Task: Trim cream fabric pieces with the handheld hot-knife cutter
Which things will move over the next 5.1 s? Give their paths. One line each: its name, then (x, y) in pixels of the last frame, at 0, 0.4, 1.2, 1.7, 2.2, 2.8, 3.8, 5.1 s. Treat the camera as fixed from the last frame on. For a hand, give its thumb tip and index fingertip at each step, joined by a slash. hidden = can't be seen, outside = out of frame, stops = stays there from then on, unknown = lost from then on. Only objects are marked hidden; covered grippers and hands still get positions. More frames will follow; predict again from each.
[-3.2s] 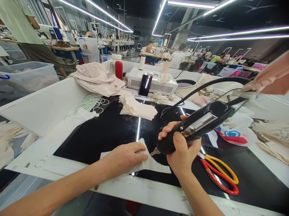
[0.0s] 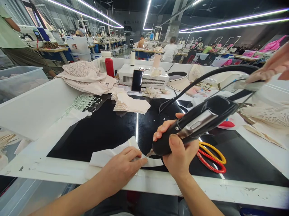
black handheld hot-knife cutter: (194, 123) (193, 122) (203, 121) (195, 123) (193, 122) (214, 107) stops
cream fabric piece: (123, 151) (123, 151) (124, 150) (122, 149) (122, 150) (138, 163) (132, 100) (131, 103)
left hand: (137, 165)/(147, 160) (138, 165)/(148, 160) (137, 165)/(145, 162) (136, 165)/(144, 162) (136, 165)/(145, 162) (138, 155)/(141, 153) (129, 84)/(125, 88) (78, 110)/(73, 117)
right hand: (168, 133)/(177, 117) (167, 132)/(176, 115) (172, 129)/(180, 113) (161, 132)/(167, 125) (160, 130)/(165, 125) (181, 126)/(202, 109) (145, 98)/(145, 99) (126, 135)/(124, 137)

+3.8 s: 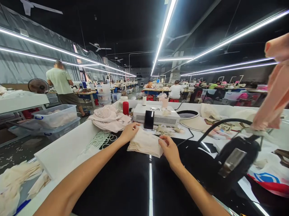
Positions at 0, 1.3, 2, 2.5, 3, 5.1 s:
black handheld hot-knife cutter: (235, 163) (235, 163) (235, 163) (235, 163) (235, 163) (231, 169)
cream fabric piece: (90, 153) (91, 157) (99, 201) (117, 209) (121, 204) (143, 190)
left hand: (143, 125)/(139, 126) (96, 146)/(90, 151) (114, 168)/(121, 160) (134, 176)/(128, 185) (133, 170)/(121, 182) outside
right hand: (159, 139)/(159, 139) (139, 184)/(137, 186) (114, 199)/(115, 174) (128, 204)/(127, 203) outside (215, 177)/(226, 157)

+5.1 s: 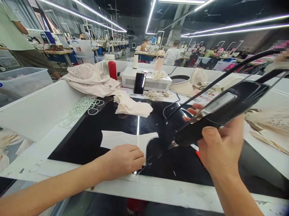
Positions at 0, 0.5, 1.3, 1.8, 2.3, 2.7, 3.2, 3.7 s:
black handheld hot-knife cutter: (219, 112) (206, 120) (195, 132) stops
left hand: (140, 165)/(141, 159) (141, 163)/(141, 162) (144, 162)/(144, 162) (145, 159)/(145, 156) (140, 162)/(146, 162) stops
right hand: (195, 124)/(209, 107) (180, 132)/(186, 119) (168, 147)/(177, 125) (169, 147)/(178, 126) (170, 147)/(178, 126) (171, 146)/(178, 125) (174, 144)/(182, 122) (169, 141)/(178, 122)

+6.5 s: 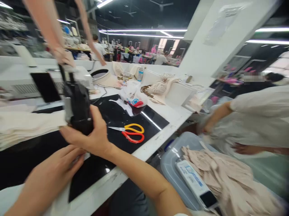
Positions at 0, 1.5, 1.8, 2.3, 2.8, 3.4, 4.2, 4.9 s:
black handheld hot-knife cutter: (78, 108) (95, 111) (93, 111) (97, 111) (95, 114) (96, 117) (84, 117) (90, 117)
cream fabric piece: hidden (23, 207) (22, 207) (23, 205) (15, 210) (18, 208) (16, 210) (19, 209)
right hand: (62, 129)/(80, 114) (75, 123)/(87, 117) (73, 125)/(86, 118) (77, 125)/(88, 117) (74, 129)/(87, 121) (76, 132)/(88, 124) (63, 133)/(76, 128) (72, 130)/(83, 124)

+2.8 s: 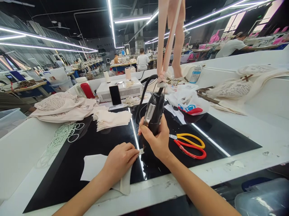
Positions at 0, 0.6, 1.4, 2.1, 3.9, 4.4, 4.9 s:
black handheld hot-knife cutter: (154, 115) (156, 118) (147, 117) (152, 117) hidden hidden (154, 121)
cream fabric piece: (103, 167) (104, 167) (102, 168) (103, 168) hidden hidden (115, 155)
left hand: (137, 154)/(138, 154) (131, 159)/(136, 156) stops
right hand: (139, 125)/(146, 120) (141, 128)/(148, 123) (133, 127)/(140, 124) (139, 125)/(145, 122) unknown

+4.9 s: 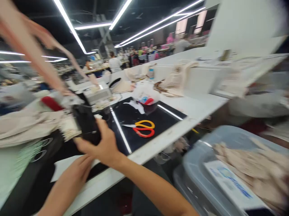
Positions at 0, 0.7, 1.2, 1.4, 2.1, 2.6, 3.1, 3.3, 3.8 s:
black handheld hot-knife cutter: (87, 123) (97, 125) (94, 120) (91, 120) (87, 120) (86, 123) (87, 123) (85, 123) (82, 124)
cream fabric piece: (70, 165) (77, 168) (82, 167) stops
left hand: (92, 165)/(96, 158) (100, 167)/(100, 161) (114, 180)/(104, 160) (116, 181)/(104, 161) (114, 179)/(103, 161) (106, 179)/(101, 164) (109, 184)/(99, 166) (109, 183)/(99, 166) (107, 182)/(99, 166)
right hand: (71, 145)/(85, 124) (82, 139)/(94, 131) (83, 134)/(93, 128) (82, 131)/(90, 124) (77, 132)/(85, 120) (77, 137)/(85, 129) (76, 137)/(85, 124) (75, 137)/(84, 127) (72, 136)/(82, 125)

